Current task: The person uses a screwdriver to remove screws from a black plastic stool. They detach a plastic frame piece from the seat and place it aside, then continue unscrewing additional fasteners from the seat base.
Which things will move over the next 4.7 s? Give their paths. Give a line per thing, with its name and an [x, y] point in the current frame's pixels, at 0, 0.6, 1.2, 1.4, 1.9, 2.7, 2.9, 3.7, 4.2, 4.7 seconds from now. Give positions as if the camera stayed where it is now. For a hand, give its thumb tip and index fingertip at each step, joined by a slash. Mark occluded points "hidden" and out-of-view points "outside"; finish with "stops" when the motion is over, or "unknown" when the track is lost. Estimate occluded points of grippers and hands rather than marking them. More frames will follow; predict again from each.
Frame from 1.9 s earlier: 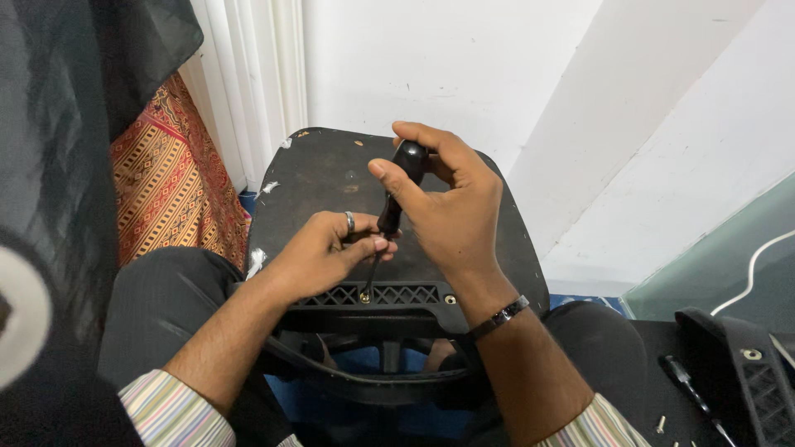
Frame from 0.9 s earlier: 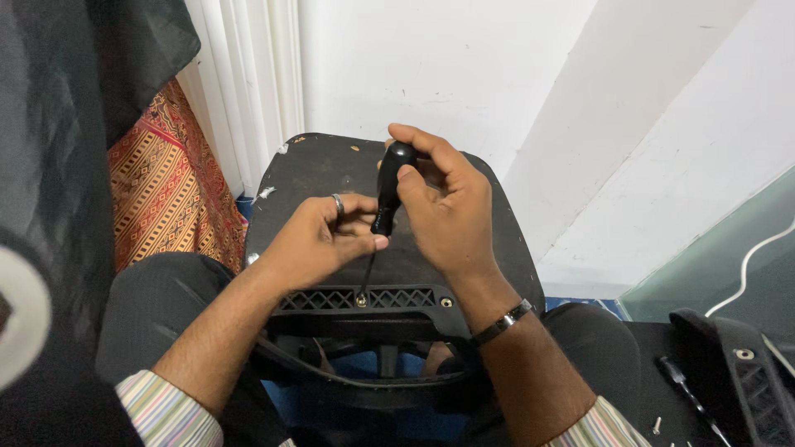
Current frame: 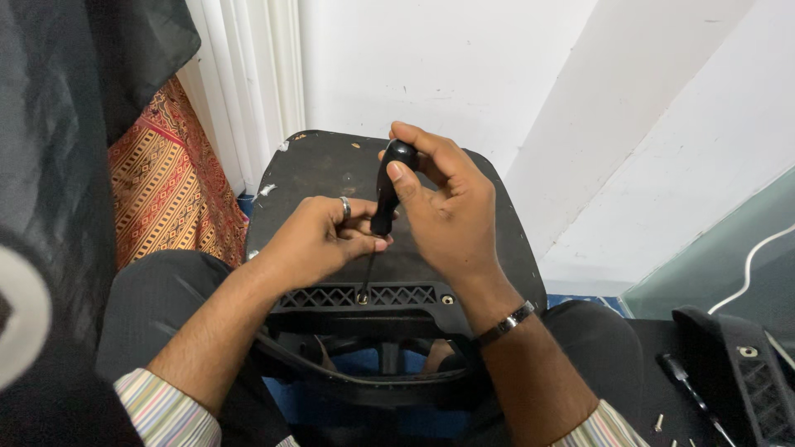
left hand: [381, 243]/[390, 225] [381, 242]/[394, 218] [382, 245]/[396, 218] [382, 245]/[393, 224] [392, 242]/[385, 213] [390, 233]/[388, 202] [387, 232]/[387, 201] [389, 232]/[390, 204] [369, 285]/[376, 279] [365, 285]/[376, 273]
right hand: [395, 164]/[397, 125] [395, 167]/[396, 131] [395, 171]/[396, 135] [390, 173]/[396, 140] [396, 172]/[387, 137] [396, 168]/[398, 135] [393, 170]/[396, 136] [392, 171]/[395, 141] [392, 170]/[397, 138] [401, 160]/[399, 134]

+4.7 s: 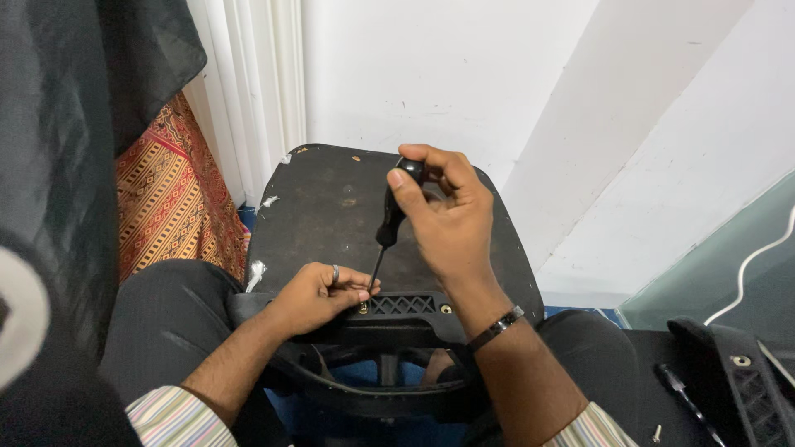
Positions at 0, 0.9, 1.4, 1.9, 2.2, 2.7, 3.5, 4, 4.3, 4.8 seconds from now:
right hand: [402, 175]/[401, 150] [390, 166]/[386, 146] [389, 171]/[382, 147] [397, 168]/[384, 147] [389, 167]/[384, 143] [396, 163]/[383, 145] [387, 168]/[371, 146] [384, 169]/[373, 148] stops

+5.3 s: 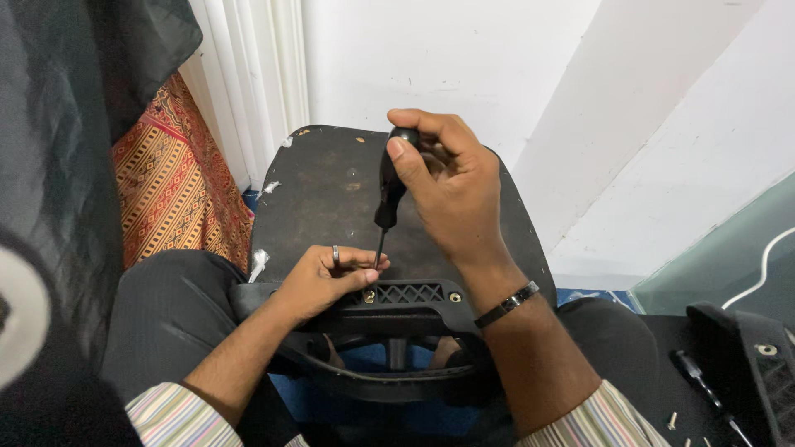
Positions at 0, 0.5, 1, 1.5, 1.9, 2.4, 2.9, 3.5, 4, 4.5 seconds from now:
black-handled screwdriver: [386, 214] [392, 212] [391, 212] [393, 210] [402, 209] [394, 205] [389, 202] [299, 170] [258, 189] [261, 193]
left hand: [373, 276]/[383, 262] [369, 267]/[381, 263] [376, 281]/[385, 272] [374, 281]/[381, 266] [375, 278]/[386, 260] [382, 281]/[376, 274] [388, 271]/[380, 263] [327, 233]/[331, 223] [297, 225]/[301, 217] [295, 225]/[300, 216]
right hand: [399, 140]/[392, 114] [408, 144]/[399, 122] [401, 136]/[398, 110] [389, 142]/[404, 115] [435, 129]/[422, 114] [409, 132]/[405, 105] [393, 139]/[396, 101] [374, 262]/[380, 259] [364, 299]/[363, 288] [368, 297]/[354, 298]

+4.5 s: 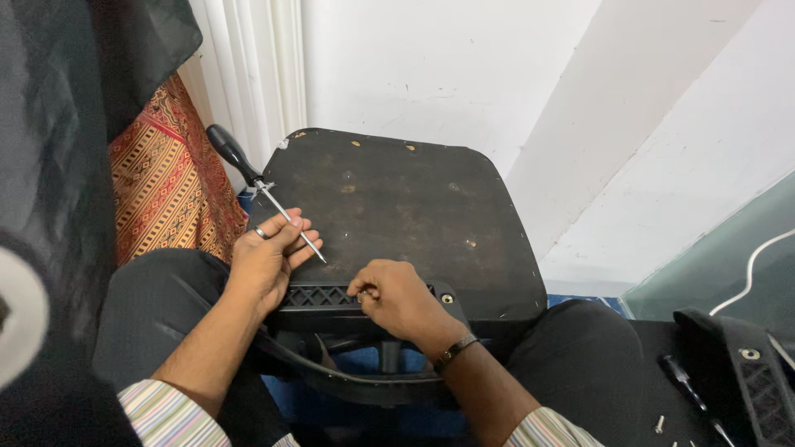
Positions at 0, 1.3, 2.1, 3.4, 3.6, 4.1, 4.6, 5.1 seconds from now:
black-handled screwdriver: [263, 190] [595, 216] [396, 179] [265, 218] [258, 217] [286, 220] [301, 223] [297, 219]
small metal screw: hidden hidden hidden [275, 295] [278, 298] [283, 298] [286, 298] [298, 298]
left hand: [296, 222]/[300, 213] [589, 261]/[595, 262] [397, 227]/[406, 224] [283, 271]/[294, 272] [284, 272]/[292, 275] [291, 278]/[293, 271] [289, 280]/[286, 277] [296, 277]/[294, 269]
right hand: [366, 292]/[353, 293] [662, 316]/[669, 313] [665, 305]/[663, 311] [239, 134]/[235, 159] [226, 139]/[214, 148] [260, 161]/[272, 132] [291, 172]/[295, 139] [281, 172]/[283, 133]

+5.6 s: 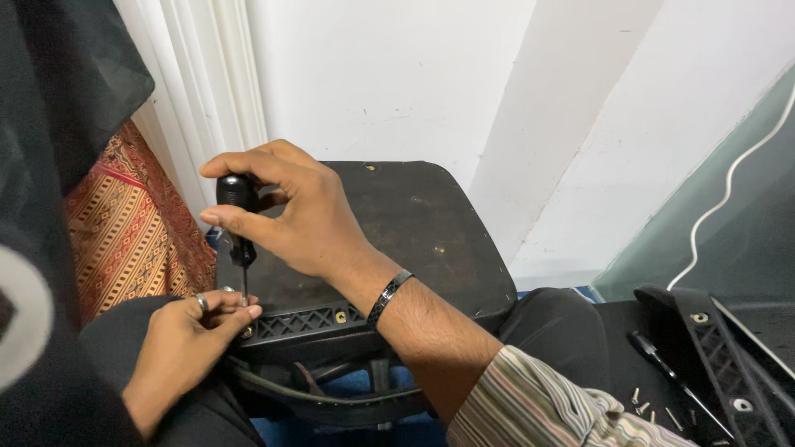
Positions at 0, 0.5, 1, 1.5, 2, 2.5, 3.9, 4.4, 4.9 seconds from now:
black-handled screwdriver: [242, 252] [245, 246] [234, 246] [224, 248] [212, 249] [216, 246] [203, 248] stops
small metal screw: [247, 332] [247, 333] [235, 338] [232, 336] stops
left hand: [251, 313]/[247, 304] [237, 294]/[244, 266] [240, 290]/[246, 277] [244, 291]/[240, 282] [248, 303]/[249, 289] [244, 303]/[244, 294] [236, 301]/[244, 284] [249, 300]/[238, 295] [253, 305]/[252, 298]
right hand: [208, 218]/[208, 174] [239, 210]/[223, 165] [212, 203]/[198, 155] [183, 198]/[173, 159] [180, 192]/[159, 160] [180, 187]/[161, 156] [158, 189]/[132, 157] [158, 192]/[138, 159] [167, 175]/[142, 140]

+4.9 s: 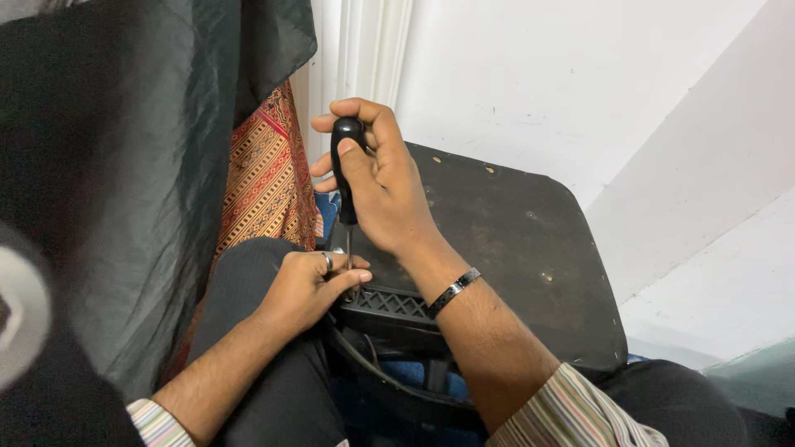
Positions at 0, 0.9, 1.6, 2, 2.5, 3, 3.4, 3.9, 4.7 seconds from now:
black-handled screwdriver: [348, 209] [349, 211] [370, 214] [359, 210] [352, 206] [350, 208] [347, 208] [346, 207] [343, 213]
right hand: [346, 142]/[335, 107] [333, 146]/[331, 119] [385, 118]/[376, 136] [368, 127]/[353, 120] [354, 139]/[348, 108] [353, 149]/[344, 117] [351, 143]/[339, 112] [342, 147]/[337, 111] [339, 154]/[327, 127]

